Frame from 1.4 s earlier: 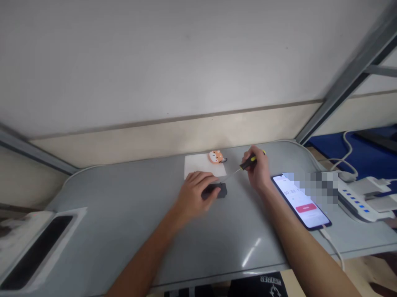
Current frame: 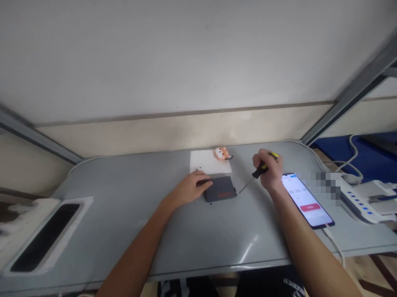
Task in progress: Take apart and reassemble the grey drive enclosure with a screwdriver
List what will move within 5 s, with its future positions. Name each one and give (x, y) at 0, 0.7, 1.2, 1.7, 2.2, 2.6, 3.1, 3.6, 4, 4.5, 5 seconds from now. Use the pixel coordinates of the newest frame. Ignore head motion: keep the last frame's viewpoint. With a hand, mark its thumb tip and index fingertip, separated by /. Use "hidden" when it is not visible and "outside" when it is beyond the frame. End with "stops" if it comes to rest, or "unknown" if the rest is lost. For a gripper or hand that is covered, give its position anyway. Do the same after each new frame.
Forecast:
black and yellow screwdriver: (259, 171) (253, 193) (232, 197) (241, 181) (246, 175) (261, 177) (261, 178) (245, 182) (244, 180) (237, 183) (237, 183)
grey enclosure cover with red lettering: (220, 189) (220, 191) (220, 191) (220, 191) (220, 191) (220, 188) (221, 189) (232, 188) (238, 188) stops
left hand: (212, 183)/(214, 182) (208, 193)/(211, 196) (206, 214)/(207, 209) (204, 187)/(205, 190) (197, 165)/(197, 168) (213, 203)/(216, 183) (216, 203)/(216, 182) (206, 201)/(212, 183) (205, 197)/(211, 183) (207, 195)/(212, 182) (210, 198)/(213, 186)
right hand: (258, 153)/(259, 167) (249, 179)/(252, 197) (229, 185)/(229, 198) (246, 167)/(240, 179) (253, 162)/(246, 173) (264, 163)/(261, 175) (264, 167)/(256, 179) (243, 172)/(241, 184) (246, 169)/(242, 181) (236, 173)/(235, 184) (235, 174)/(234, 185)

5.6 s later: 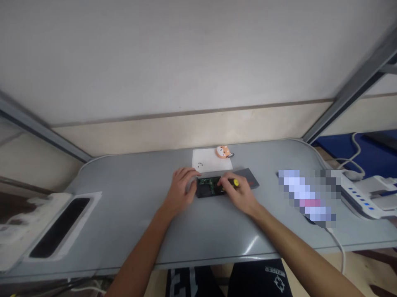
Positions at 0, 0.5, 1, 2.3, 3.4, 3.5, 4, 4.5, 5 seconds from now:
black and yellow screwdriver: (227, 183) (235, 175) (251, 163) (251, 163) (239, 167) (239, 166) (241, 165) (243, 169) (238, 174)
grey enclosure base tray: (209, 190) (211, 189) (209, 188) (218, 189) (206, 182) (206, 182) (207, 178) (206, 182) (206, 182)
green circuit board: (212, 185) (215, 186) (214, 184) (224, 187) (221, 205) stops
left hand: (194, 180)/(201, 177) (205, 187)/(205, 187) (213, 167)/(211, 171) (226, 200)/(225, 181) (197, 178)/(199, 174) (199, 180)/(200, 172) (217, 199)/(221, 189) (195, 180)/(195, 174) (194, 180)/(195, 175)
right hand: (221, 178)/(221, 188) (238, 164)/(233, 175) (261, 152)/(250, 160) (261, 153)/(251, 159) (244, 157)/(238, 165) (245, 157)/(239, 165) (247, 157)/(240, 165) (250, 157)/(243, 168) (240, 161)/(238, 173)

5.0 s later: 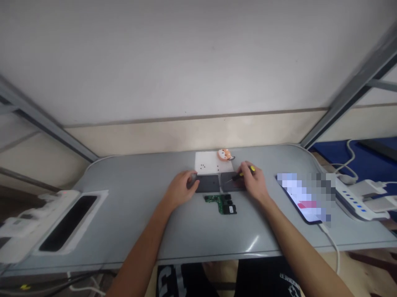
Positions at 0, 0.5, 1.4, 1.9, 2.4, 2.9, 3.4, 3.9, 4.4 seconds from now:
black and yellow screwdriver: (239, 175) (243, 170) (248, 193) (224, 178) (220, 182) (220, 184) (256, 160) (240, 162) (238, 160)
green circuit board: (223, 203) (223, 203) (223, 203) (211, 174) (209, 180) (209, 181) (214, 181) stops
left hand: (197, 181)/(198, 176) (195, 178)/(196, 176) (192, 176)/(193, 180) (193, 180)/(196, 179) (194, 181)/(198, 180) (194, 181)/(198, 180) (215, 184)/(218, 174) (213, 191)/(217, 176) (214, 191)/(218, 178)
right hand: (241, 163)/(239, 174) (247, 157)/(241, 168) (240, 192)/(239, 191) (219, 187)/(217, 180) (215, 187)/(214, 182) (215, 193)/(213, 185) (268, 145)/(253, 153) (246, 145)/(237, 160) (244, 147)/(237, 158)

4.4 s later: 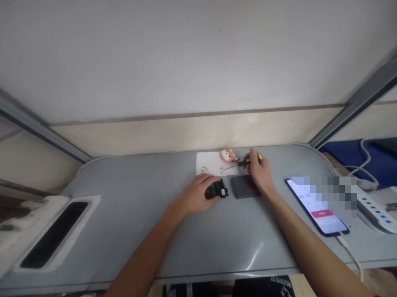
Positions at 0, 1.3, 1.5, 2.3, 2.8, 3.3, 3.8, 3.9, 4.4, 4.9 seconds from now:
black and yellow screwdriver: (245, 163) (245, 169) (244, 169) (243, 170) (241, 175) (238, 176) (230, 168) (233, 168) (232, 164) (232, 161)
left hand: (218, 197)/(222, 183) (220, 198)/(222, 179) (220, 192)/(219, 184) (218, 187)/(217, 188) (221, 197)/(224, 181) stops
right hand: (252, 148)/(244, 160) (251, 151)/(244, 166) (249, 151)/(243, 167) (249, 152)/(242, 167) (238, 162)/(238, 175) (234, 164)/(237, 176) (222, 157)/(228, 168) (226, 156)/(227, 167) (239, 149)/(225, 162) (239, 148)/(227, 154)

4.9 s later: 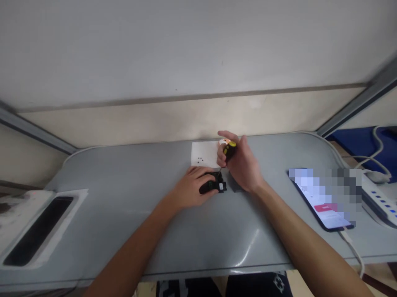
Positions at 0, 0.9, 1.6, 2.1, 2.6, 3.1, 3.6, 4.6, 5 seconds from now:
black and yellow screwdriver: (229, 153) (234, 155) (241, 151) (240, 153) (234, 158) (231, 159) (227, 158) (235, 162) (236, 159)
left hand: (216, 189)/(217, 183) (216, 190)/(215, 183) (215, 182)/(212, 184) (215, 181)/(212, 184) (217, 191)/(219, 172) (217, 190)/(219, 176) (216, 191)/(217, 181) stops
right hand: (237, 137)/(223, 145) (242, 133)/(230, 144) (253, 127)/(242, 141) (251, 128)/(242, 141) (239, 136)/(230, 148) (235, 141)/(225, 152) (234, 143)/(222, 155) (234, 141)/(228, 152) (235, 143)/(233, 155)

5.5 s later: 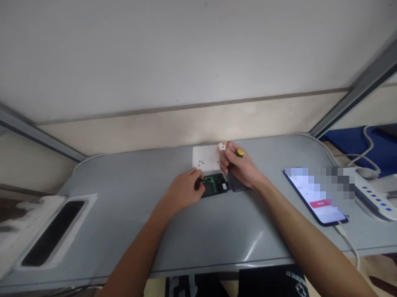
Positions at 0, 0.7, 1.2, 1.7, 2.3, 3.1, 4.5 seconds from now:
black and yellow screwdriver: (232, 162) (232, 161) (229, 156) (228, 159) (229, 157) (236, 157) (246, 153)
left hand: (199, 184)/(203, 182) (219, 190)/(221, 177) (219, 192)/(219, 185) (220, 192)/(219, 185) (219, 190)/(219, 184) (219, 190)/(219, 184) (217, 186)/(214, 181)
right hand: (227, 149)/(232, 157) (232, 144)/(227, 153) (233, 144)/(229, 157) (232, 147)/(224, 155) (234, 141)/(225, 151) (238, 140)/(234, 153) (250, 135)/(252, 152)

